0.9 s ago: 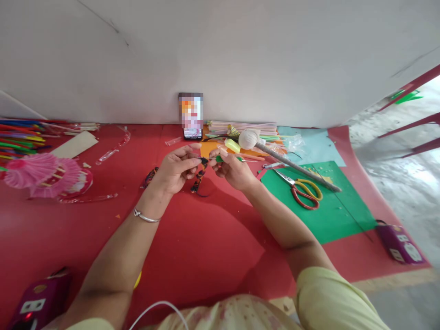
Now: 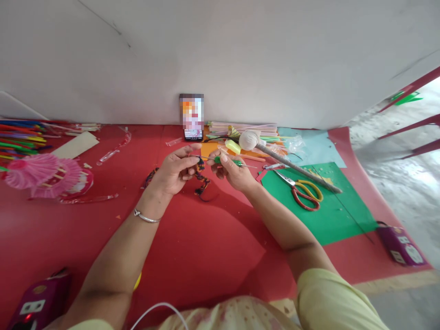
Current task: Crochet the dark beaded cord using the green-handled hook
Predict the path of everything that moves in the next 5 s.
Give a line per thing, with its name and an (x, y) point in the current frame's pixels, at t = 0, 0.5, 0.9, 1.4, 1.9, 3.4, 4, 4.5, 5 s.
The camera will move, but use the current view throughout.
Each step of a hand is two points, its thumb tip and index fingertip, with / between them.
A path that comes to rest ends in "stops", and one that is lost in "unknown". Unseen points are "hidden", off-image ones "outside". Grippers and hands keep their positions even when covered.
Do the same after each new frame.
green-handled crochet hook: (225, 161) (225, 161) (225, 159) (225, 161) (226, 161) (229, 165) (230, 165) stops
left hand: (201, 160)/(200, 149) (199, 159)/(195, 143) (199, 157)/(193, 142) (197, 156)/(194, 145) (198, 157)/(195, 146) (204, 156)/(200, 150) (205, 157)/(201, 152) (202, 156)/(196, 151) (202, 157)/(197, 152)
right hand: (221, 154)/(209, 163) (221, 154)/(209, 165) (221, 152)/(210, 164) (219, 156)/(209, 168) (219, 155)/(210, 166) (208, 161)/(208, 163) (212, 159)/(211, 165) (218, 157)/(214, 164) (217, 159)/(212, 165)

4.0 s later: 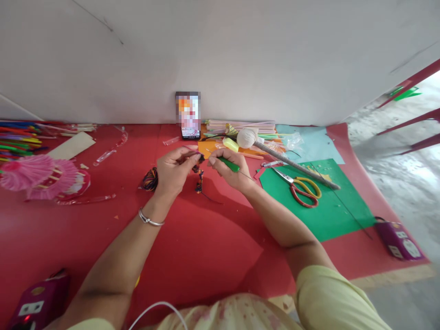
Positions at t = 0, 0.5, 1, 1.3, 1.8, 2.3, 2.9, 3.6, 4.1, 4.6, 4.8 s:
left hand: (201, 155)/(197, 150) (199, 155)/(193, 150) (199, 156)/(194, 151) (199, 155)/(193, 151) (200, 156)/(195, 152) (199, 156)/(194, 149) (197, 153)/(191, 146) (200, 156)/(196, 149) (205, 156)/(200, 146) (200, 153)/(197, 138) (205, 158)/(198, 136)
right hand: (209, 157)/(209, 163) (214, 155)/(211, 162) (213, 157)/(209, 164) (213, 157)/(207, 163) (210, 160)/(205, 163) (214, 155)/(209, 160) (217, 153)/(213, 159) (213, 156)/(209, 158) (213, 154)/(204, 165) (215, 157)/(208, 170) (214, 157)/(207, 170)

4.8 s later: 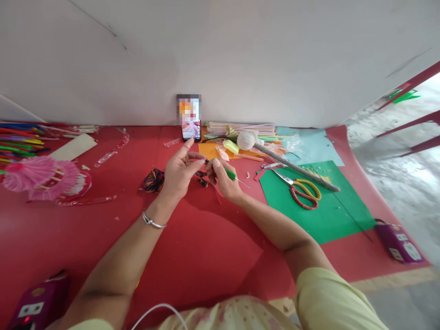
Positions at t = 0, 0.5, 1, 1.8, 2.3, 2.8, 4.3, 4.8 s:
green-handled crochet hook: (228, 171) (230, 170) (228, 168) (226, 171) (220, 165) (221, 164) (219, 182) (216, 183)
left hand: (206, 160)/(198, 138) (203, 163)/(190, 135) (204, 161)/(195, 135) (204, 162)/(195, 140) (206, 167)/(201, 150) (206, 168)/(201, 151) (202, 161)/(194, 144) (201, 160)/(194, 141)
right hand: (215, 159)/(208, 171) (216, 156)/(208, 169) (220, 154)/(209, 167) (215, 159)/(206, 168) (214, 151)/(213, 172) (213, 157)/(212, 174) (205, 172)/(202, 170) (203, 173)/(202, 168)

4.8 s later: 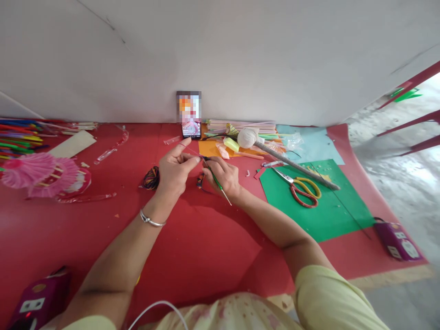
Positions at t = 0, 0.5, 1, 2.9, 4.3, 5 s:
green-handled crochet hook: (217, 181) (221, 178) (229, 169) hidden (223, 170) (224, 171)
left hand: (201, 158)/(194, 139) (200, 167)/(199, 152) (201, 167)/(201, 154) (198, 158)/(195, 147) (195, 160)/(194, 150) (195, 162)/(194, 151)
right hand: (204, 171)/(202, 165) (205, 175)/(202, 167) (211, 168)/(209, 176) unknown

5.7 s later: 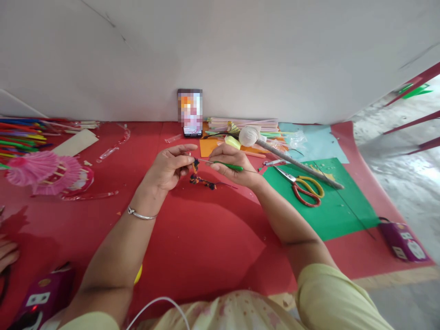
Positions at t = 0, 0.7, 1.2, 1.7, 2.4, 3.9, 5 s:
green-handled crochet hook: (230, 167) (217, 160) (226, 158) (228, 161) (228, 164) (238, 166) (238, 159)
left hand: (196, 160)/(195, 149) (202, 153)/(190, 133) (199, 155)/(196, 144) (198, 157)/(197, 144) (196, 158)/(195, 141) (199, 169)/(205, 151) (200, 160)/(199, 144)
right hand: (211, 168)/(206, 167) (216, 141)/(205, 157) (220, 150)/(209, 163) (217, 159)/(206, 164) (213, 171)/(204, 161) (219, 169)/(210, 172) (218, 153)/(206, 158)

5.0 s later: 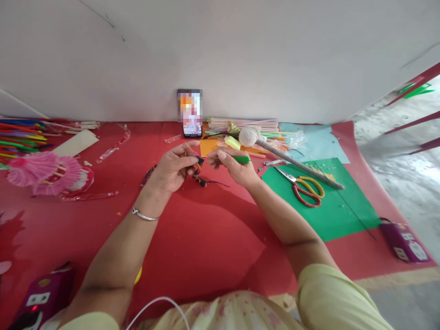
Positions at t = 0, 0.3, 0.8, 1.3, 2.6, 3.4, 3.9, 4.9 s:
green-handled crochet hook: (237, 159) (236, 160) (233, 160) (230, 159) (225, 165) (222, 160) (222, 158) (225, 161)
left hand: (200, 160)/(198, 145) (201, 161)/(199, 145) (202, 161)/(200, 146) (206, 163)/(203, 145) (208, 160)/(207, 149) (203, 155)/(201, 145) (206, 155)/(200, 144) (203, 159)/(196, 139)
right hand: (217, 153)/(206, 158) (216, 155)/(205, 160) (214, 154)/(204, 158) (214, 154)/(208, 161) (194, 141)/(193, 133) (201, 159)/(197, 156) (206, 146)/(205, 158) (208, 152)/(205, 166)

